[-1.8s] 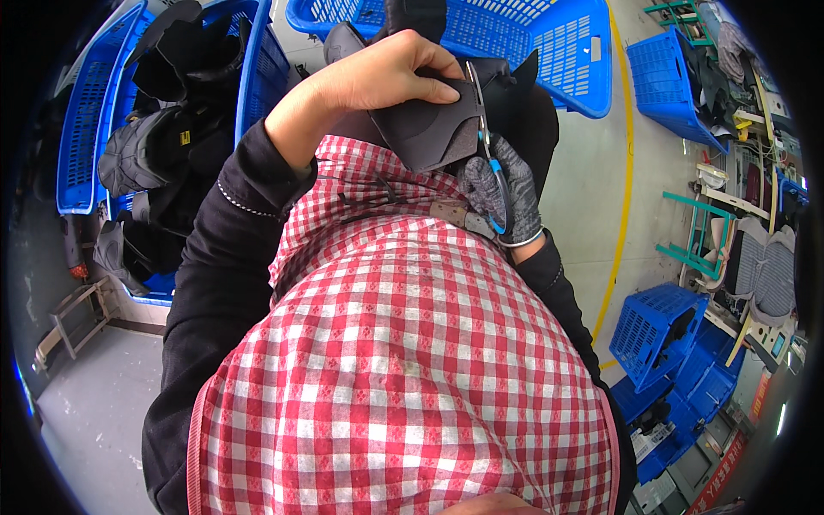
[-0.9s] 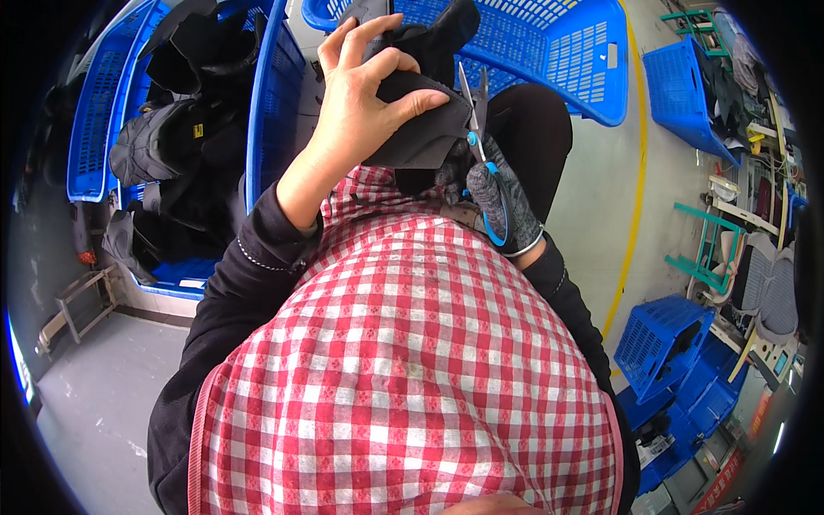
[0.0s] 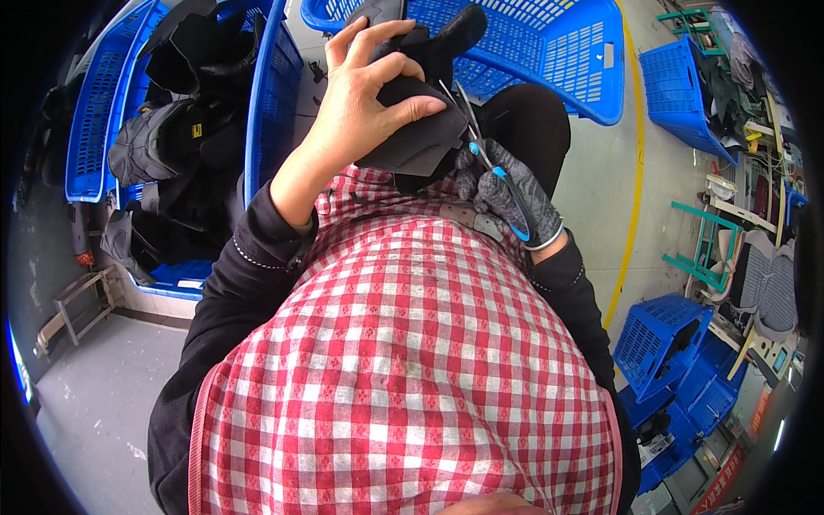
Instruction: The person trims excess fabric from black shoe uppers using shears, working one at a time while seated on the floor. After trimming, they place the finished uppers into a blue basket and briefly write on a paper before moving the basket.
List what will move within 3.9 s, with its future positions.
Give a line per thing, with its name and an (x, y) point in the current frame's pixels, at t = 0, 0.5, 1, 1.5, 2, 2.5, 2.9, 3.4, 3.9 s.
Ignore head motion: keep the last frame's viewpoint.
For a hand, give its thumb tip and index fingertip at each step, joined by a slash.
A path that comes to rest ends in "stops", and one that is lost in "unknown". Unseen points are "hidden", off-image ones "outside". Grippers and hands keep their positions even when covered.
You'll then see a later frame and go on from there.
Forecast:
blue-handled shears: (479, 151) (491, 157) (489, 155) (491, 152) (491, 146) (488, 136) stops
left hand: (437, 112)/(418, 80) (428, 120)/(387, 19) (436, 130)/(382, 22) (441, 134)/(390, 24) (441, 132)/(390, 23) (444, 134)/(392, 25) stops
right hand: (471, 181)/(461, 149) (484, 180)/(473, 160) (482, 175)/(476, 158) (480, 172)/(476, 149) (474, 169)/(476, 138) (469, 165)/(481, 119) (473, 162)/(486, 119) (477, 172)/(491, 117) (476, 168)/(496, 120)

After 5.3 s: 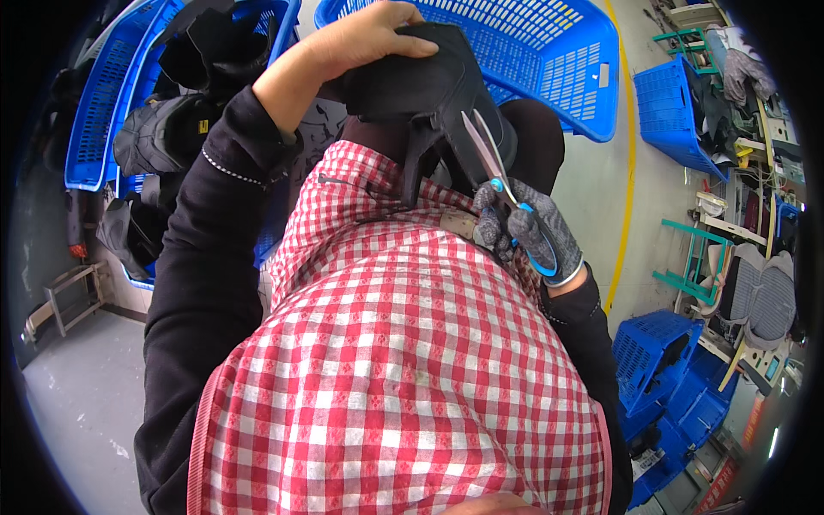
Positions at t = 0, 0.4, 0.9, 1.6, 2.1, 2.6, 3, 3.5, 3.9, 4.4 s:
blue-handled shears: (503, 191) (489, 194) (488, 192) stops
right hand: (511, 214)/(482, 190) (494, 208)/(470, 205) (492, 207)/(468, 203) (482, 211)/(469, 200) (487, 203)/(476, 188) (476, 202)/(478, 177) (477, 203)/(472, 191) (478, 205)/(468, 191) (474, 204)/(468, 190) (482, 207)/(482, 184)

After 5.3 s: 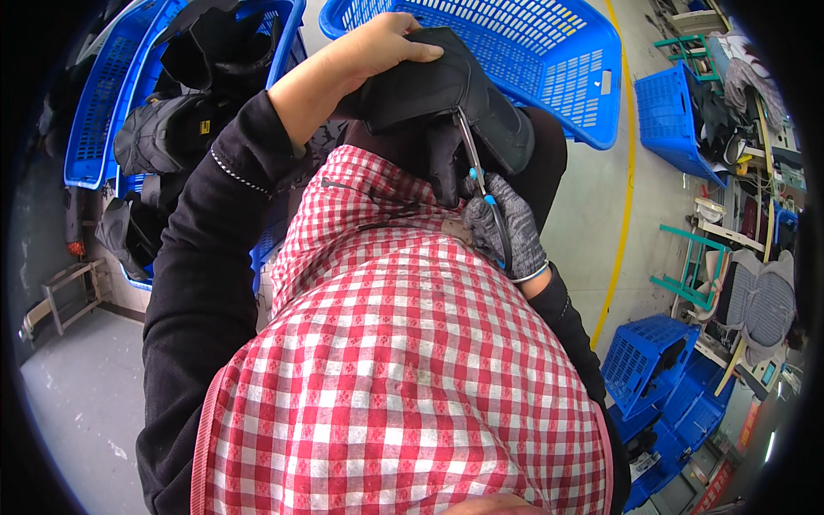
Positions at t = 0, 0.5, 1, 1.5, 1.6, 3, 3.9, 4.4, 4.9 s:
black shoe upper: (443, 94) (442, 95) (460, 90) (445, 89) (435, 84) (387, 71) (400, 69) (381, 84) (411, 76)
blue-handled shears: (479, 179) (483, 180) (546, 145) (539, 127) (557, 138) (478, 127) (462, 131) (535, 124) (460, 79)
left hand: (439, 54)/(426, 36) (439, 52)/(425, 33) (443, 53)/(421, 41) (406, 64)/(403, 59) (391, 55)/(393, 52) (365, 119)/(379, 99) (376, 127)/(386, 106) (314, 102)/(335, 90) (388, 128)/(402, 101)
right hand: (468, 197)/(465, 182) (470, 201)/(471, 178) (537, 142)/(529, 130) (501, 143)/(517, 116) (521, 149)/(528, 133) (466, 157)/(482, 109) (460, 163)/(472, 123) (509, 131)/(503, 104) (420, 107)/(453, 55)

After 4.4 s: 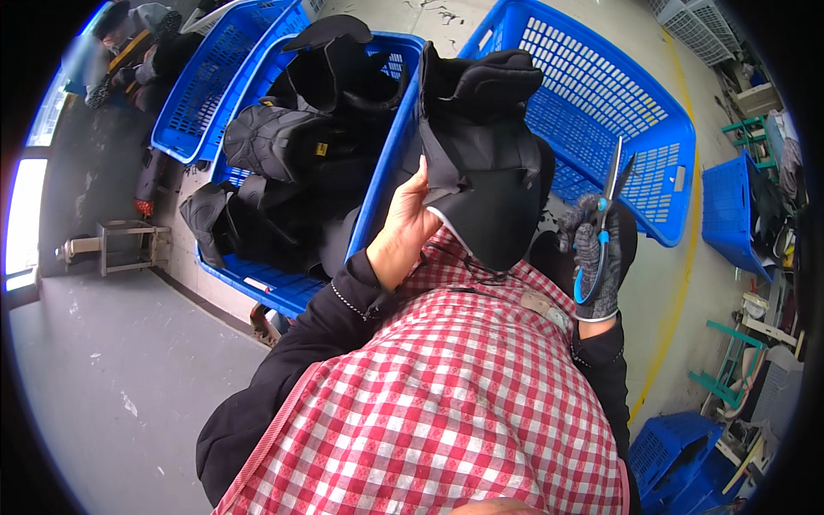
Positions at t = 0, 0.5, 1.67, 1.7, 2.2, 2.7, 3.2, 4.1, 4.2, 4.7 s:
black shoe upper: (482, 157) (512, 159) (519, 223) (524, 226) (528, 216) (540, 239) (541, 246) (550, 257) stops
blue-handled shears: (603, 216) (550, 170) (646, 174) (645, 174) (648, 194) (642, 204) (640, 224) (645, 243) (667, 238) (630, 223)
left hand: (423, 159)/(441, 153) (486, 200)/(499, 178) (480, 153)/(494, 167) (491, 160)/(501, 173) (572, 300)/(592, 267) (557, 211)/(549, 190) (558, 225)/(556, 219) (570, 228)/(567, 221) stops
right hand: (581, 221)/(580, 195) (516, 188)/(548, 149) (612, 190)/(634, 141) (610, 188)/(630, 140) (626, 196)/(638, 178) (608, 219)/(626, 190) (609, 237)/(627, 209) (638, 250)/(635, 230) (661, 240)/(652, 221) (670, 228)/(646, 204)

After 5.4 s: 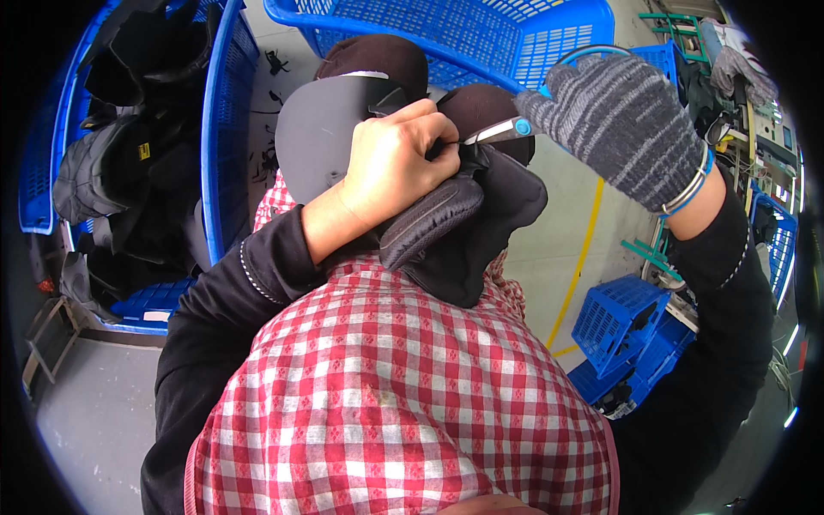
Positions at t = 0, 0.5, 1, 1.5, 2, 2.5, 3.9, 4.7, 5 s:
black shoe upper: (431, 193) (434, 192) (438, 188) (428, 149) (444, 134) (469, 127) (353, 62) (117, 62) (123, 30)
blue-handled shears: (528, 125) (526, 121) (566, 143) (578, 129) (580, 126) (590, 160) (559, 71) hidden hidden
empty blue plastic basket: (463, 26) (463, 26) (463, 26) (463, 26) (463, 26) (463, 26) (453, 1) (537, 70) (573, 127)
left hand: (453, 146)/(447, 142) (457, 147)/(451, 142) (406, 125)/(390, 124) (411, 243)/(436, 215) (419, 206)/(451, 176) (451, 147)/(470, 73) (260, 120)/(274, 97) (97, 109)/(85, 110) (142, 54)/(133, 38)
right hand: (589, 124)/(549, 101) (590, 122)/(550, 99) (548, 162)/(549, 122) (556, 143)/(554, 121) (560, 147)/(556, 122) (566, 139)/(557, 117) (549, 73)/(562, 68) (506, 146)/(506, 146) (503, 148)/(501, 147)

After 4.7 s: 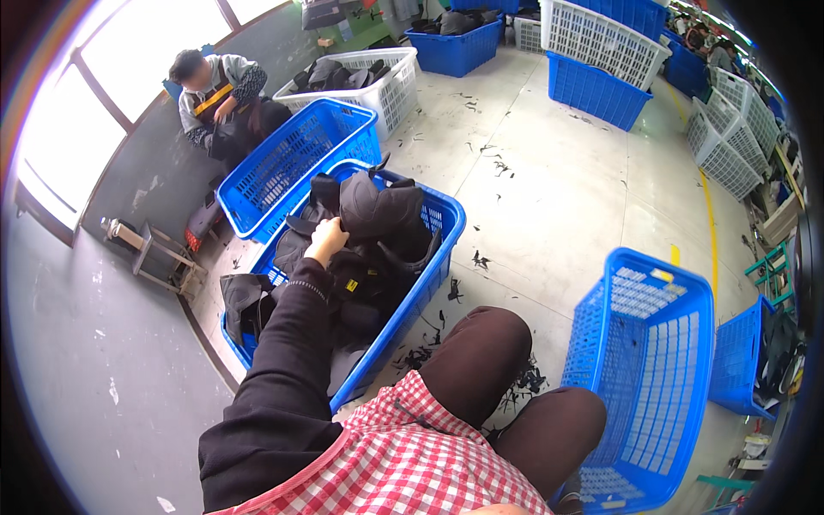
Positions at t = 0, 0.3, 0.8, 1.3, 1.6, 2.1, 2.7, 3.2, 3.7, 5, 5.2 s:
black shoe upper: (377, 212) (409, 217) stops
empty blue plastic basket: (637, 380) (644, 431) (636, 470) (636, 475) (603, 504) (603, 504) (603, 504) (603, 504) (603, 504) (654, 408) (646, 419)
left hand: (349, 234)/(340, 220) (409, 255)/(409, 238) (428, 279)/(429, 279) (457, 290)/(451, 279) (478, 301)/(471, 277) (478, 286)/(466, 256) (471, 281)/(457, 252) (474, 289)/(463, 263) (493, 303)/(485, 278) (435, 387)/(438, 364) (367, 404)/(362, 383)
right hand: (587, 438)/(588, 438) (583, 439)/(583, 438) (581, 437)/(579, 433) (608, 443)/(606, 436) (675, 513)/(683, 500) outside (608, 500)/(601, 499) (546, 493)/(545, 492) outside (611, 492)/(611, 503) (603, 478)/(602, 473)

